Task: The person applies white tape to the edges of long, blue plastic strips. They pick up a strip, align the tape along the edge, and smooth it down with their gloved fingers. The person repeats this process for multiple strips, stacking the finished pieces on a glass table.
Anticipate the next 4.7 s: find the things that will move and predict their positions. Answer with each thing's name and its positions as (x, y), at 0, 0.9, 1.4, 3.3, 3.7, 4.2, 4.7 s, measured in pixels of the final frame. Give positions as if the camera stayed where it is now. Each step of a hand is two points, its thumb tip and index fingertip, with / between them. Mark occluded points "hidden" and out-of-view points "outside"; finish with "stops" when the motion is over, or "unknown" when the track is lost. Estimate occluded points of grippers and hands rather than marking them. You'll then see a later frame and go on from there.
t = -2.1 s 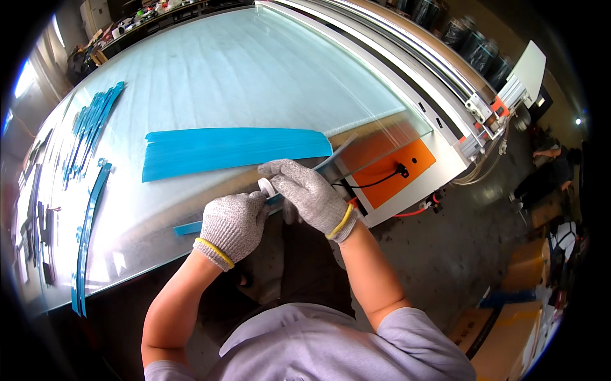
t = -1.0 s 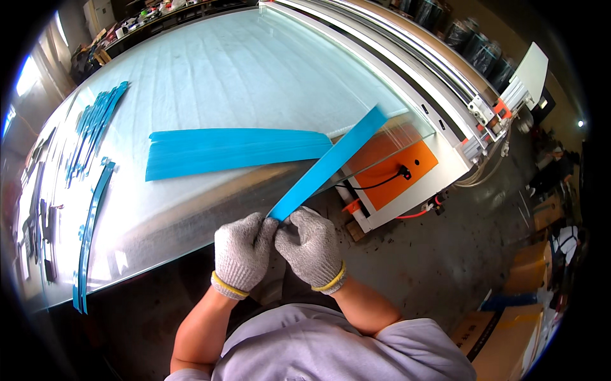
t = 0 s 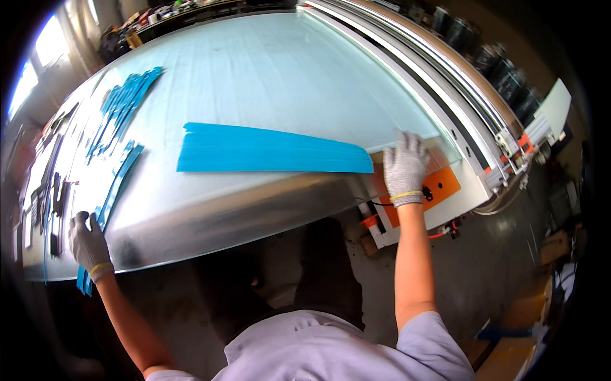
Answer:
wide pile of blue strips: (275, 152) (281, 175) (286, 179) (302, 175) stops
left hand: (93, 215)/(90, 217) (284, 214)/(289, 195) (279, 217)/(284, 186) (284, 220)/(283, 208) stops
right hand: (386, 148)/(398, 129) (379, 212)/(375, 213) (360, 220)/(356, 223) (353, 235)/(359, 233) (351, 239)/(360, 228) (352, 236)/(361, 229) (354, 234)/(360, 231)

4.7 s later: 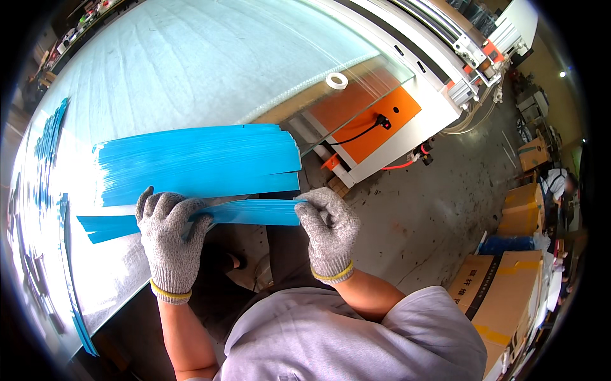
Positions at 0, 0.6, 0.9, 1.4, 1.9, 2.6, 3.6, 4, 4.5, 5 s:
wide pile of blue strips: (199, 163) (199, 163) (199, 163) (199, 163) (194, 156) (189, 154) (183, 132) stops
bundle of blue strips: (218, 213) (215, 218) (210, 216) (205, 214) (207, 214) (199, 216) (185, 214) (174, 231) (102, 238) (102, 113)
left hand: (207, 217)/(199, 205) (208, 223)/(202, 213) (205, 223)/(200, 214) (199, 221)/(203, 206) (198, 220)/(204, 201) (202, 218)/(204, 206) (200, 211)/(199, 199) (220, 250)/(217, 236) (33, 240)/(40, 193) unknown
right hand: (292, 207)/(298, 202) (318, 185)/(310, 191) (287, 184)/(290, 183) (310, 165)/(311, 168) (302, 161)/(309, 163) (286, 154)/(284, 139) (246, 206)/(227, 175) (266, 229)/(255, 204) (259, 254)/(245, 229) (198, 191)/(192, 170)

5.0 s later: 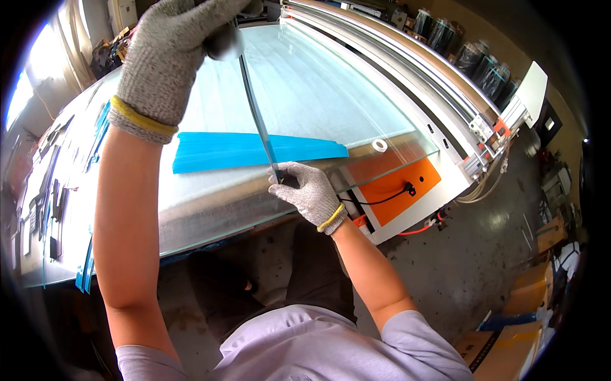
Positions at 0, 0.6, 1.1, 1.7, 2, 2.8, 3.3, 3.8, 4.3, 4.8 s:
bundle of blue strips: (253, 107) (249, 103) (244, 94) (253, 201) (240, 206) (253, 216) (256, 221) stops
left hand: outside (212, 0)/outside outside (162, 190)/(154, 166) (297, 206)/(294, 189) (298, 218)/(292, 214) (302, 228)/(297, 223) stops
right hand: (270, 190)/(270, 175) (273, 190)/(276, 180) (277, 192)/(275, 180) (323, 201)/(324, 185) (314, 201)/(315, 179) (323, 219)/(342, 185) (327, 231)/(345, 196) (326, 233)/(346, 198) (325, 234)/(344, 200) (324, 236)/(342, 204)

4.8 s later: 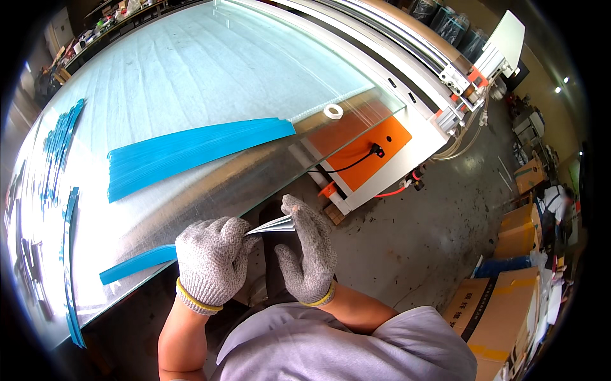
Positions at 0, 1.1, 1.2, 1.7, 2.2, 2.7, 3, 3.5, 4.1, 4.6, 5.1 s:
white tape roll: (333, 111) (333, 111) (333, 111) (309, 144) (266, 205) (261, 211) (256, 216) (249, 246) hidden hidden hidden
bundle of blue strips: (196, 246) (185, 249) (183, 250) (179, 245) (184, 234) (194, 245) (193, 257) (190, 258) (178, 249) (178, 254) (174, 252)
left hand: (250, 239)/(243, 233) (244, 235)/(234, 236) (240, 231)/(227, 234) (230, 218)/(221, 224) (242, 204)/(234, 222) (254, 234)/(245, 249) (252, 255)/(243, 262) (242, 249)/(234, 260) (247, 234)/(238, 225) (237, 245)/(229, 247) (230, 257)/(227, 253)
right hand: (280, 244)/(291, 205) (309, 171)/(308, 162) (329, 131)/(328, 121) (313, 148)/(306, 125) (279, 204)/(274, 198) (264, 217)/(267, 171) (297, 201)/(277, 210) (278, 244)/(273, 255) (250, 234)/(251, 216) (250, 251)/(245, 230) (261, 217)/(264, 209)

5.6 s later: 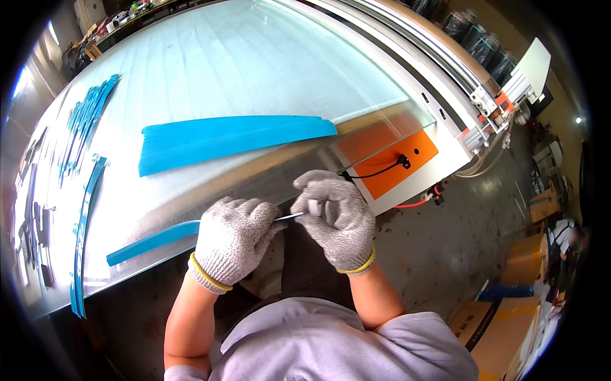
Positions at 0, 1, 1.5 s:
white tape roll: (315, 207) (396, 166) hidden
bundle of blue strips: (205, 226) (260, 212) (294, 151)
left hand: (270, 225)/(263, 216) (217, 235)/(217, 230) (246, 195)/(252, 198)
right hand: (298, 214)/(309, 193) (377, 172)/(399, 152) (263, 205)/(257, 198)

